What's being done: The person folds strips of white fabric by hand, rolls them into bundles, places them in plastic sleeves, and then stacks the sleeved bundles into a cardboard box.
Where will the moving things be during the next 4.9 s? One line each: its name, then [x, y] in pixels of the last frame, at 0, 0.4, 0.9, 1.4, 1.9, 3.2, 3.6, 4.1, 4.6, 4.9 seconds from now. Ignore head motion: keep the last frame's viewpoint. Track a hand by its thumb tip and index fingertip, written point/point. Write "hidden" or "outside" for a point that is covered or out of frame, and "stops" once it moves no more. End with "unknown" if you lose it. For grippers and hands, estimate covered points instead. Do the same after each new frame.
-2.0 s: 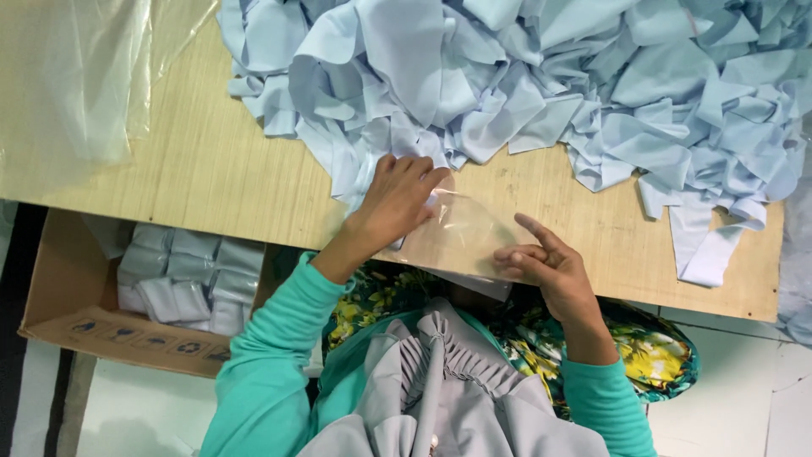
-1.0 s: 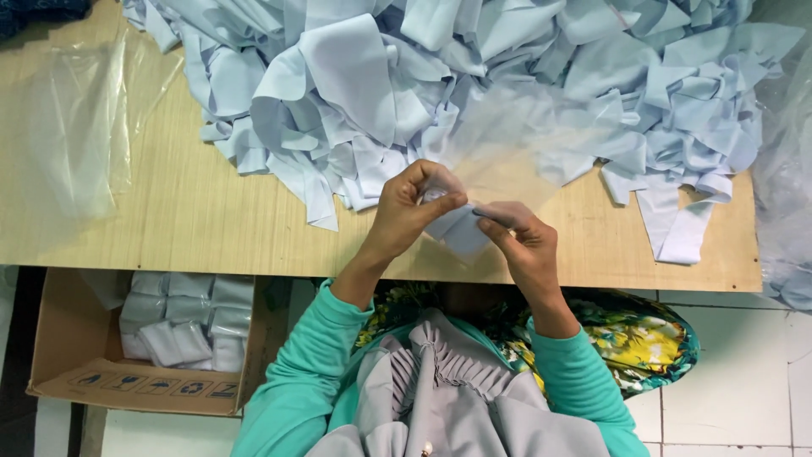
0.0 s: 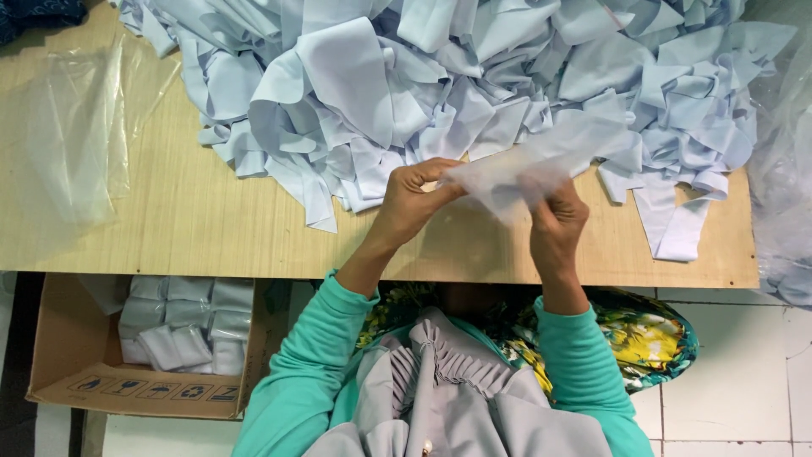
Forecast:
clear plastic sleeve with white fabric bundles: [501, 184] [467, 225] [466, 233] [466, 229] [465, 224] [438, 234] [446, 254] [397, 262] [263, 320] [232, 352]
left hand: [472, 187]/[472, 185] [460, 263]/[451, 258] [448, 283]/[454, 283] [435, 249]/[442, 248] [431, 214]/[432, 228] [408, 202]/[412, 188] [435, 259]/[446, 232] [391, 271]/[371, 276] [265, 315]/[268, 318] [239, 353]/[247, 347]
right hand: [525, 186]/[521, 181] [492, 262]/[488, 234] [480, 283]/[467, 267] [512, 250]/[497, 248] [499, 215]/[495, 230] [469, 257]/[445, 225] [474, 269]/[441, 236] [441, 238]/[436, 196] [308, 322]/[310, 252] [272, 348]/[274, 280]

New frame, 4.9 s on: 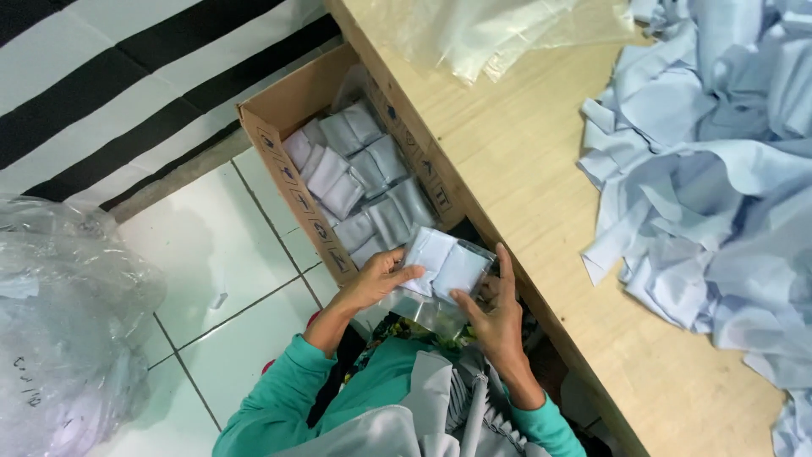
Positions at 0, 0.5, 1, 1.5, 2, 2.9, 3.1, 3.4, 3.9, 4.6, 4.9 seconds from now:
clear plastic sleeve with white fabric bundles: [444, 269] [369, 190] [325, 169] [294, 137] [305, 144] [370, 138] stops
wide white fabric piece: [755, 171] [755, 171] [755, 171] [755, 171] [755, 171] [755, 171] [755, 171] [755, 171] [755, 171] outside outside
left hand: [425, 265]/[427, 264] [360, 192]/[345, 199] [318, 178]/[306, 176] [284, 147]/[262, 131] [303, 166]/[292, 149] [474, 85]/[469, 88] [680, 188]/[685, 183] outside outside outside outside
right hand: [456, 291]/[507, 246] [395, 208]/[379, 194] [366, 209]/[358, 193] [347, 259]/[355, 242] [380, 268]/[386, 261] [636, 326]/[627, 309] outside outside outside outside outside

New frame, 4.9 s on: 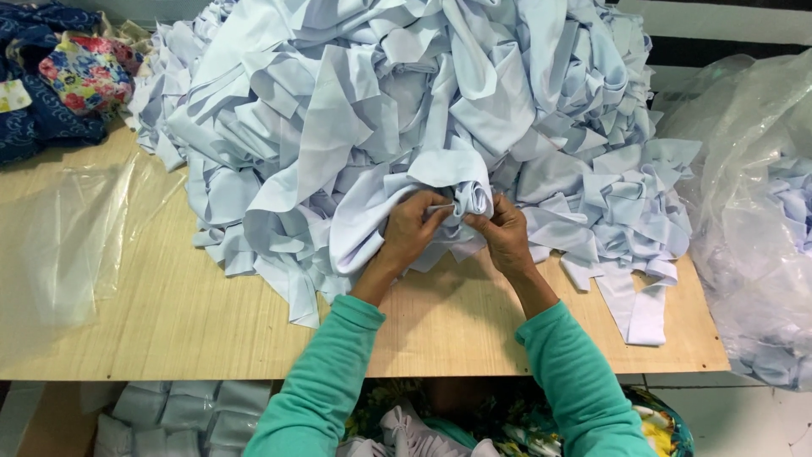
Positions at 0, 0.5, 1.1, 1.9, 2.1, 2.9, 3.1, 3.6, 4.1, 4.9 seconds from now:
layered white fabric strips: [457, 182] [599, 203] [537, 229] [523, 231] [479, 217] [475, 225] [480, 234] [491, 232] [437, 230] [487, 308]
wide white fabric piece: [363, 218] [385, 160] [380, 200] stops
left hand: [454, 209]/[450, 203] [339, 160]/[330, 145] [519, 278]/[509, 211] [498, 245]/[491, 237] [442, 199]/[446, 205] [437, 185]/[432, 172] [467, 216]/[448, 166] [449, 242]/[446, 235] [423, 210]/[415, 210] [428, 280]/[417, 269]
right hand: [462, 215]/[477, 209] [684, 214]/[669, 197] [550, 228]/[558, 220] [535, 190]/[519, 183] [514, 192]/[509, 180] [501, 208]/[488, 202] [502, 205]/[486, 193] [546, 184]/[518, 181] [464, 241]/[470, 179] [574, 281]/[568, 268]

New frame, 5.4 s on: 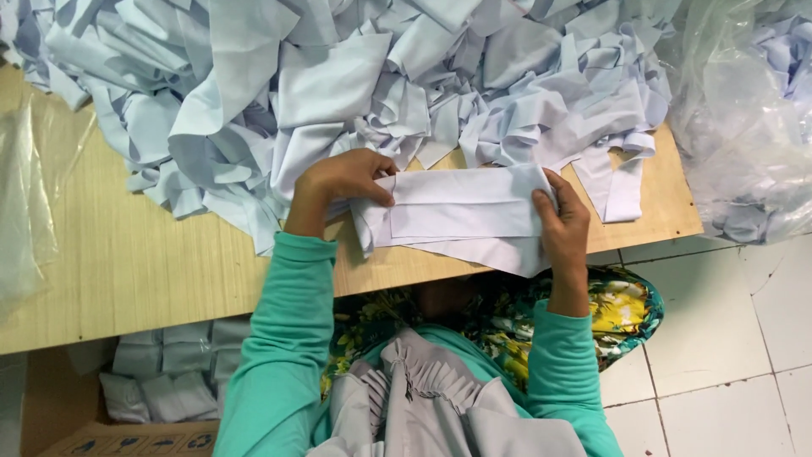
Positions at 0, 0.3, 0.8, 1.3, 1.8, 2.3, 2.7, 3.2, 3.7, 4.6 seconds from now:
layered white fabric strips: [457, 213] [463, 236] [456, 235] [459, 231] [453, 226] [444, 227] [451, 224] [453, 230] [454, 232] [464, 228]
left hand: [391, 202]/[395, 184] [368, 228]/[383, 204] [368, 197]/[379, 176] [395, 206]/[404, 193] [386, 182]/[396, 168] [384, 183]/[395, 170] [394, 213]/[409, 198] [397, 216]/[410, 200] [398, 219]/[410, 199] [430, 243]/[441, 230]
right hand: [538, 191]/[543, 167] [552, 200]/[553, 179] [549, 205]/[559, 201] [408, 265]/[416, 257] [389, 262]/[394, 260] [359, 263]/[365, 264] [364, 266]/[367, 259] [543, 208]/[549, 203] [544, 199]/[551, 193] [553, 269]/[550, 249]

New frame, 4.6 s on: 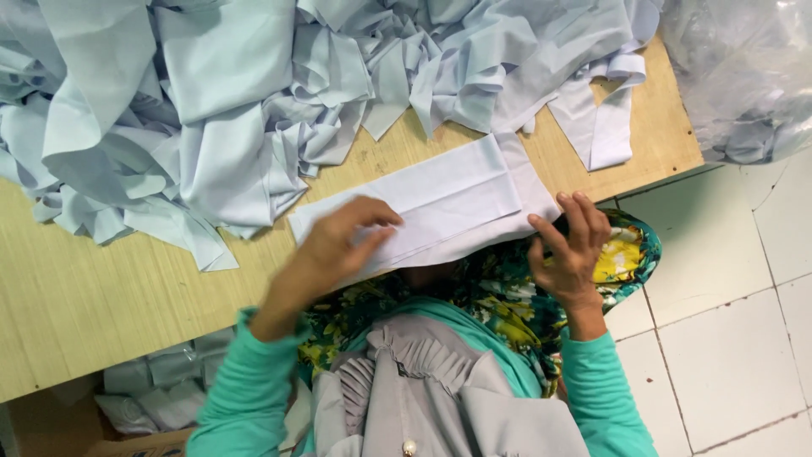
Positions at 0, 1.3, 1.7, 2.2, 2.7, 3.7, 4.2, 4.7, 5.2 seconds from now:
layered white fabric strips: [429, 207] [415, 209] [411, 207] [420, 204] stops
left hand: [390, 234]/[399, 217] [436, 229]/[437, 215] [471, 248]/[475, 228] [481, 256]/[479, 232] [296, 268]/[290, 265] [317, 254]/[302, 268] [318, 252]/[306, 260] stops
right hand: [536, 234]/[528, 215] [528, 170]/[539, 168] [522, 164]/[537, 165] [526, 168]/[538, 166] [526, 170]/[540, 164] [531, 170]/[542, 168] [529, 170]/[541, 168] [528, 169]/[540, 166] [532, 163]/[541, 163]

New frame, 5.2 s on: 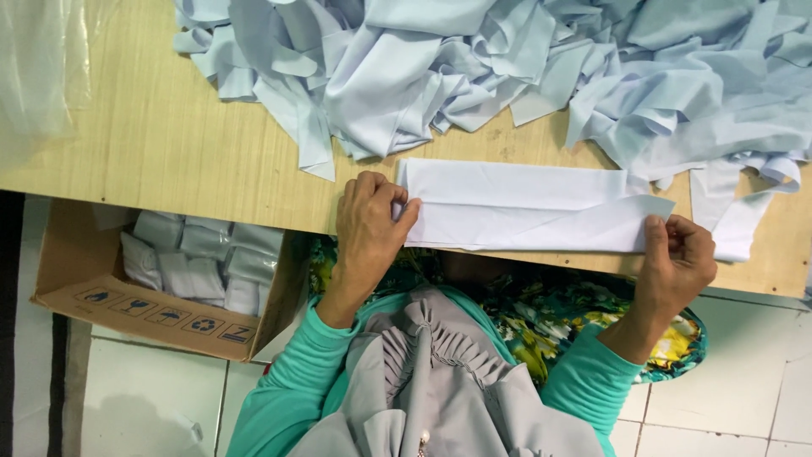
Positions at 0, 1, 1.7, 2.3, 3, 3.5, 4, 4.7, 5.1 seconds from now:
layered white fabric strips: [530, 207] [522, 202] [510, 202] [508, 203] [510, 204] [508, 203] [505, 203] [510, 204] [521, 206]
left hand: [416, 204]/[400, 202] [569, 264]/[584, 238] [589, 272]/[610, 218] [575, 279]/[589, 235] [569, 245]/[603, 211] [572, 242]/[598, 214] [568, 231]/[594, 212] [567, 235]/[586, 222] [562, 236]/[588, 224]
right hand: [656, 218]/[664, 221] [647, 217]/[659, 221] [625, 225]/[641, 235] [617, 240]/[665, 214] [607, 251]/[655, 224] [618, 243]/[667, 225] [590, 237]/[621, 238] [626, 243]/[637, 238] [672, 240]/[684, 230]

